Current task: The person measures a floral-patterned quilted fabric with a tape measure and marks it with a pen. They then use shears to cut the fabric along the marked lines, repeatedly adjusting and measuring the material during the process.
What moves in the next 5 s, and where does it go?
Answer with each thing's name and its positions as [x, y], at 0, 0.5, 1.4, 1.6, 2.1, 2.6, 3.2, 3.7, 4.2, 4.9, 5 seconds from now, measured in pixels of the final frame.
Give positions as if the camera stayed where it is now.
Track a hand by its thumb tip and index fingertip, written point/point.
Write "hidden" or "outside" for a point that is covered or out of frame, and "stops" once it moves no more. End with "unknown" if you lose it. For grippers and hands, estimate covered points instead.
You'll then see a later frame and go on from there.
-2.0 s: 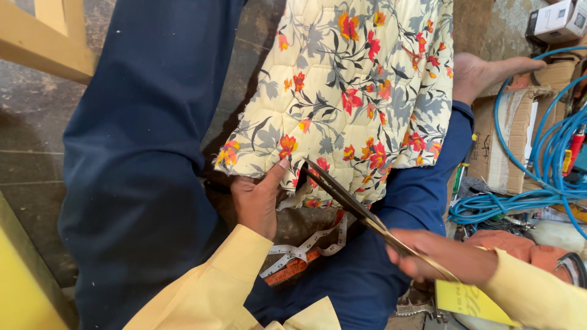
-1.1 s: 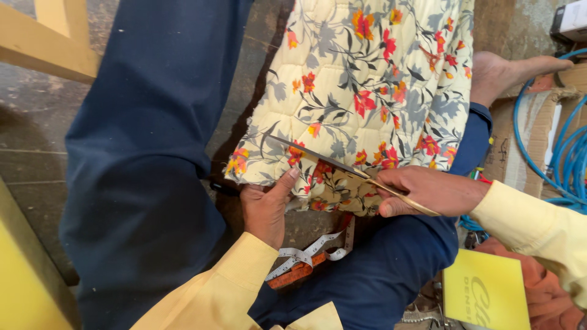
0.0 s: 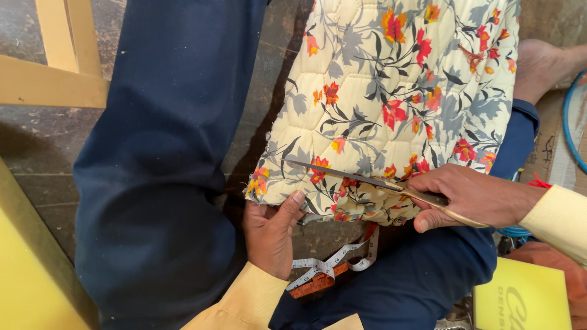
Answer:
floral quilted fabric: [402, 105] [405, 109] [406, 103] [407, 105] [395, 85] [395, 85] [384, 96] [382, 95] [374, 88] [360, 118] [353, 117]
brass-handled shears: [394, 187] [391, 185] [368, 179] [369, 182] [360, 197] [491, 266] hidden hidden hidden hidden hidden
left hand: [299, 195]/[284, 172] [300, 194]/[284, 171] [305, 196]/[293, 171] [305, 196]/[293, 172] [303, 241]/[298, 216] [267, 177]/[300, 179] [321, 154]/[316, 148] [325, 155]/[323, 141] [340, 149]/[337, 141] [335, 162]/[323, 162] [332, 162]/[320, 162]
right hand: [410, 230]/[430, 208] [406, 225]/[433, 210] [392, 227]/[416, 208] [388, 222]/[414, 206] [394, 235]/[400, 212] [466, 288]/[461, 294] [445, 300]/[447, 295] [358, 222]/[346, 210] [388, 207]/[391, 200] [442, 209]/[408, 182] [443, 196]/[414, 171]

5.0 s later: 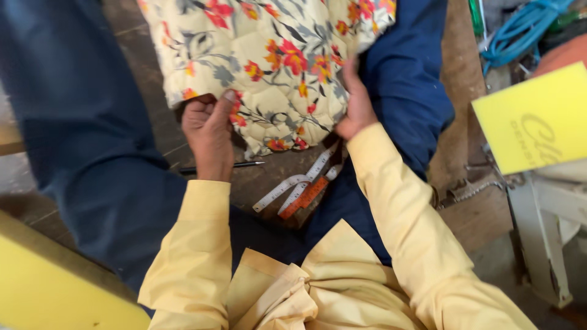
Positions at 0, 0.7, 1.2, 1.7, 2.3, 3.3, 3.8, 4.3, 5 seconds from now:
floral quilted fabric: [261, 41] [267, 15] outside [231, 2] [239, 30] [218, 34] [201, 26] outside outside
white and orange tape measure: [303, 188] [303, 188] [303, 188] [303, 188] [303, 188] [300, 199] [321, 214] [322, 212] [261, 182]
left hand: [228, 96]/[218, 104] [228, 100]/[220, 90] [216, 85]/[218, 91] [196, 93]/[198, 94] [238, 152]/[232, 139] [224, 148]/[213, 133] [138, 139]/[152, 120] [161, 131]/[161, 118] [203, 95]/[197, 81]
right hand: [349, 63]/[318, 57] [328, 77]/[328, 42] [320, 61]/[316, 47] [308, 97]/[302, 84] [322, 125]/[319, 117] [307, 186]/[300, 171] [310, 206]/[301, 201] [317, 152]/[298, 152] [217, 79]/[199, 74]

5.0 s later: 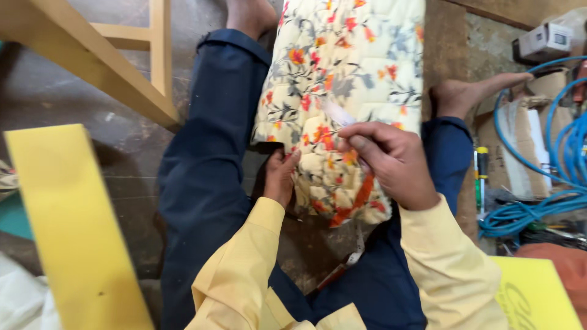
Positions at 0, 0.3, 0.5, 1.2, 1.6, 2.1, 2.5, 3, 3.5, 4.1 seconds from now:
floral quilted fabric: [344, 78] [349, 82] [332, 87] [343, 80] [339, 78] [338, 66] [342, 71] [345, 71] [345, 82] [343, 75]
white and orange tape measure: [353, 204] [332, 179] [330, 178] [320, 175] [322, 179] [369, 160] [424, 165] [422, 166] [419, 175] [418, 174]
left hand: [296, 153]/[294, 144] [315, 151]/[314, 145] [313, 149]/[311, 142] [293, 139]/[296, 137] [301, 145]/[301, 134] [280, 126]/[281, 123] [278, 125]/[276, 123] [276, 125]/[274, 126] [280, 127]/[277, 127] [280, 130]/[278, 130]
right hand: [358, 139]/[347, 133] [357, 128]/[348, 124] [364, 137]/[355, 133] [326, 131]/[321, 133] [333, 131]/[336, 137] [358, 129]/[360, 136] [403, 132]/[406, 142] [401, 131]/[410, 135] stops

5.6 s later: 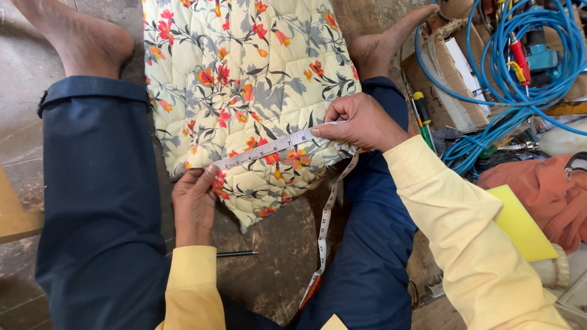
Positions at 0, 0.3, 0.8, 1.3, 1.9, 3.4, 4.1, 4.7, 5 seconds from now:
white and orange tape measure: [351, 163] [351, 164] [352, 166] [339, 191] [349, 145] [339, 147] [337, 149] [332, 154] [335, 158]
black pen: [226, 254] [226, 254] [226, 254] [226, 254] hidden [360, 91] [361, 99] [353, 109] [342, 110]
left hand: [209, 169]/[207, 166] [246, 163]/[236, 154] [303, 146]/[305, 133] [316, 156]/[304, 143] [321, 127]/[310, 113] [301, 147]/[296, 109] [304, 148]/[294, 111] [303, 146]/[297, 115] [299, 141]/[298, 116]
right hand: [318, 133]/[329, 133] [317, 133]/[328, 133] [317, 133]/[330, 132] [356, 162]/[361, 162] [291, 255]/[281, 244] [324, 85]/[315, 93] [324, 93]/[315, 101] [311, 98]/[309, 102] [301, 104]/[309, 105]

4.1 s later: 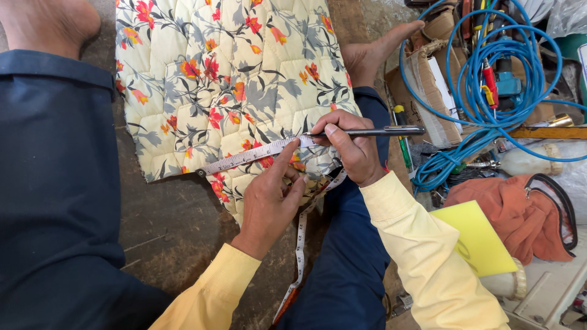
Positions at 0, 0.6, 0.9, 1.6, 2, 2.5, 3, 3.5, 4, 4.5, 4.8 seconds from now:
floral quilted fabric: [237, 92] [237, 92] [237, 92] [237, 92] [237, 92] [243, 113] [257, 111] [250, 95] [246, 84] [250, 117] [249, 120]
white and orange tape measure: [336, 181] [330, 186] [333, 191] [283, 240] [334, 278] stops
black pen: [367, 132] [357, 141] [345, 140] [254, 312] [260, 313] stops
left hand: [303, 181]/[296, 141] [302, 179]/[299, 146] [299, 173]/[300, 147] [224, 244]/[216, 231] [246, 221]/[220, 202] [229, 215]/[224, 200] [255, 198]/[254, 185] [258, 202]/[256, 185] [254, 205]/[251, 182] [261, 211]/[253, 190] [262, 217]/[254, 194]
right hand: [332, 126]/[319, 131] [317, 131]/[313, 133] [306, 136]/[313, 136] outside/[254, 320] [335, 246]/[358, 229] [310, 241]/[308, 237] [392, 165]/[369, 151] [373, 158]/[370, 144] [360, 154]/[358, 140] [364, 162]/[359, 150] [365, 166]/[359, 156]

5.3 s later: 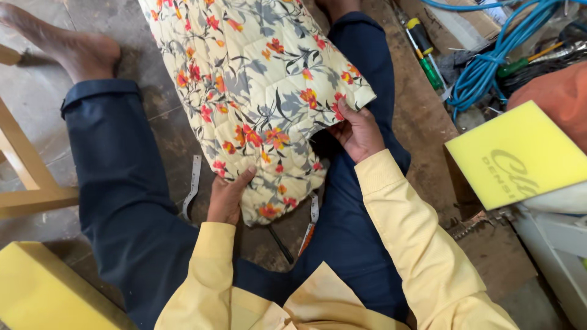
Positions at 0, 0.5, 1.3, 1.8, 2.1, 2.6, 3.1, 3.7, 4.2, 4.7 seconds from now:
floral quilted fabric: [249, 84] [259, 72] [251, 84] [247, 90] [244, 83] [250, 79] [252, 74] [253, 79] [251, 83] [254, 88]
left hand: [250, 170]/[239, 155] [322, 146]/[294, 104] [249, 168]/[233, 164] [240, 165]/[238, 154] [241, 164]/[240, 152] [246, 164]/[245, 152] [248, 165]/[247, 154] [247, 163]/[248, 154] [243, 166]/[242, 155] [223, 174]/[222, 154]
right hand: [342, 103]/[337, 96] [355, 100]/[347, 96] [320, 150]/[315, 143] [316, 154]/[312, 145] [311, 148]/[306, 137] [311, 119]/[316, 102] [322, 111]/[324, 102] [304, 128]/[309, 113] [305, 129]/[308, 114] [313, 145]/[312, 125]

